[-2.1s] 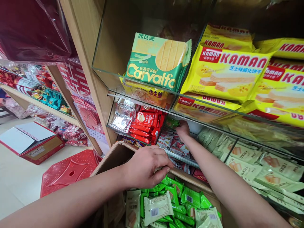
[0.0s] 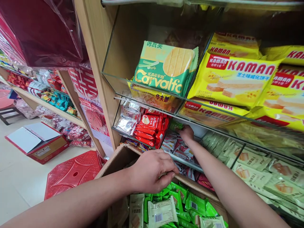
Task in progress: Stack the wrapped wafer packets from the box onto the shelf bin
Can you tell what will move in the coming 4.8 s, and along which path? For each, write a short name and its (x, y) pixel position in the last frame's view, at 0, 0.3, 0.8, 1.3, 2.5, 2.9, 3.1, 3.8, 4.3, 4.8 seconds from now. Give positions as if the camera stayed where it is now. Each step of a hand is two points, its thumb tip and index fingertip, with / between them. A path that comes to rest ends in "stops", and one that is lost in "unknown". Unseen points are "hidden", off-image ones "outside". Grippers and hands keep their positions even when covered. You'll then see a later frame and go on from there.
green wafer packet: (176, 125) (177, 126) (177, 127) hidden (174, 133) stops
green wafer packet: hidden hidden hidden hidden (148, 186) (186, 208) (183, 204) (188, 195) (190, 186) (193, 163)
left hand: (172, 175)/(180, 176) (172, 175)/(179, 177) (172, 176)/(179, 176) (173, 171)/(179, 171) (173, 171)/(179, 172) (184, 207)/(193, 173) (184, 202)/(192, 178) (193, 205)/(198, 188) (191, 191)/(189, 175) (179, 172)/(175, 154)
right hand: (175, 128)/(178, 128) (176, 127)/(179, 129) (176, 130)/(179, 129) (183, 135)/(186, 131) (152, 192)/(151, 181) (190, 202)/(190, 198) (193, 196)/(193, 196) (188, 206)/(191, 182) (198, 200)/(193, 177) (200, 171)/(200, 158)

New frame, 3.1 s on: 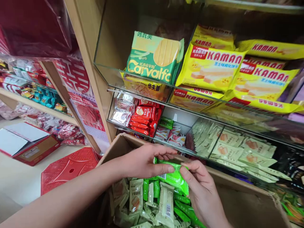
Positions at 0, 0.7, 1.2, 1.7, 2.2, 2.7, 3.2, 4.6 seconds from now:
green wafer packet: (173, 175) (177, 167) (179, 162) (181, 144) (176, 151) (176, 164) (172, 165) (172, 165)
left hand: (173, 172)/(180, 155) (179, 169)/(184, 159) (178, 162)/(177, 152) (169, 151)/(167, 139) (174, 163)/(173, 151) (169, 171)/(177, 164) (164, 174)/(171, 167) (167, 170)/(173, 153)
right hand: (182, 169)/(182, 170) (177, 178)/(179, 158) (185, 172)/(182, 157) (187, 150)/(187, 140) (176, 159)/(179, 149) (176, 131)/(176, 129) (167, 122)/(167, 117) (168, 122)/(165, 122)

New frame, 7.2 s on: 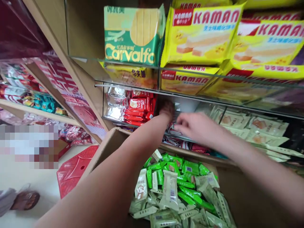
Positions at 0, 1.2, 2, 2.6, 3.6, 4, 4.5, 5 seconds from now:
green wafer packet: hidden (195, 171) (177, 164) (168, 114) (168, 109) stops
left hand: (176, 112)/(175, 107) (200, 127)/(201, 118) (170, 152)/(178, 150) (172, 173)/(177, 170) unknown
right hand: (174, 127)/(177, 126) (206, 175)/(210, 169) (187, 160)/(186, 155) (170, 114)/(172, 112) (164, 112)/(167, 112) (165, 112)/(166, 111) (165, 116)/(166, 113) (166, 111)/(167, 112)

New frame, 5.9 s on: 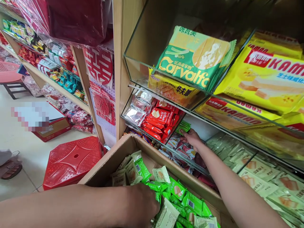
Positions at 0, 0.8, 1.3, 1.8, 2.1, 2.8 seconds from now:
green wafer packet: (157, 192) (165, 199) (194, 187) (185, 169) (188, 175) (185, 163)
left hand: (149, 227)/(151, 212) (166, 199)/(168, 191) (186, 173)/(175, 172) (171, 155)/(170, 157) (180, 169)/(179, 148) (179, 165)/(170, 151)

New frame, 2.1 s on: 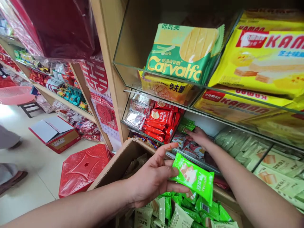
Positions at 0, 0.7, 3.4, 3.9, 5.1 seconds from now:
green wafer packet: (192, 177) (187, 165) (194, 126) (194, 124) (191, 122)
left hand: (183, 172)/(181, 148) (180, 168)/(171, 153) unknown
right hand: (184, 129)/(187, 129) (182, 129)/(186, 128) (190, 133)/(194, 126) (204, 139)/(204, 137) outside/(243, 222)

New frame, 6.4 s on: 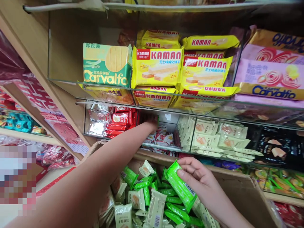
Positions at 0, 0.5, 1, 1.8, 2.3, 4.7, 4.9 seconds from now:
green wafer packet: (181, 185) (181, 181) (175, 206) (170, 217) (167, 218) (156, 119) (157, 121)
right hand: (179, 169)/(177, 165) (183, 172)/(178, 160) (169, 195)/(162, 189) (170, 215)/(153, 193) (167, 216)/(156, 183) (156, 129)/(160, 124) (156, 129)/(159, 124)

